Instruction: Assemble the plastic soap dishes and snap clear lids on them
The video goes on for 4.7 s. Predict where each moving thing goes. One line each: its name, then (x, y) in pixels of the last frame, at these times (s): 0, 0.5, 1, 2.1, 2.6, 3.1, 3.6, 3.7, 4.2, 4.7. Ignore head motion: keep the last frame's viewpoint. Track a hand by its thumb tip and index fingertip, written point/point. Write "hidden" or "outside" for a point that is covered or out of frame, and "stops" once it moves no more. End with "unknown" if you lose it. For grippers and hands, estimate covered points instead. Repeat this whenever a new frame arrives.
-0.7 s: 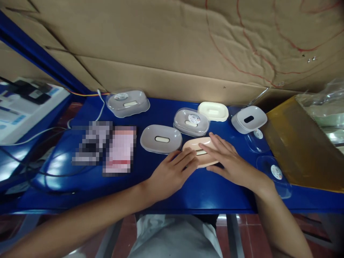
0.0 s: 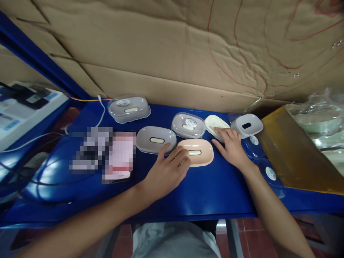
cream soap dish base: (217, 127) (221, 142) (229, 159) stops
clear lid with round sticker: (270, 177) (270, 177) (270, 177) (269, 173) (195, 156) stops
gray slotted soap dish insert: (156, 140) (156, 140) (156, 140) (156, 140) (156, 140) (156, 140) (156, 140) (156, 140) (159, 139) (163, 127)
left hand: (185, 164)/(188, 163) (185, 165)/(187, 163) (187, 163)/(191, 160) (180, 163)/(184, 159) (183, 171)/(190, 153) (183, 169)/(188, 160) (184, 169)/(189, 157) (179, 167)/(187, 151) (160, 149)/(165, 134) (163, 132)/(161, 129)
right hand: (213, 141)/(213, 129) (222, 154)/(216, 150) (223, 152)/(228, 162) (275, 188)/(274, 175) (206, 171)/(203, 155) (206, 173)/(198, 158) (212, 169)/(207, 151) (229, 156)/(225, 141) (246, 150)/(250, 139) (244, 150)/(250, 139)

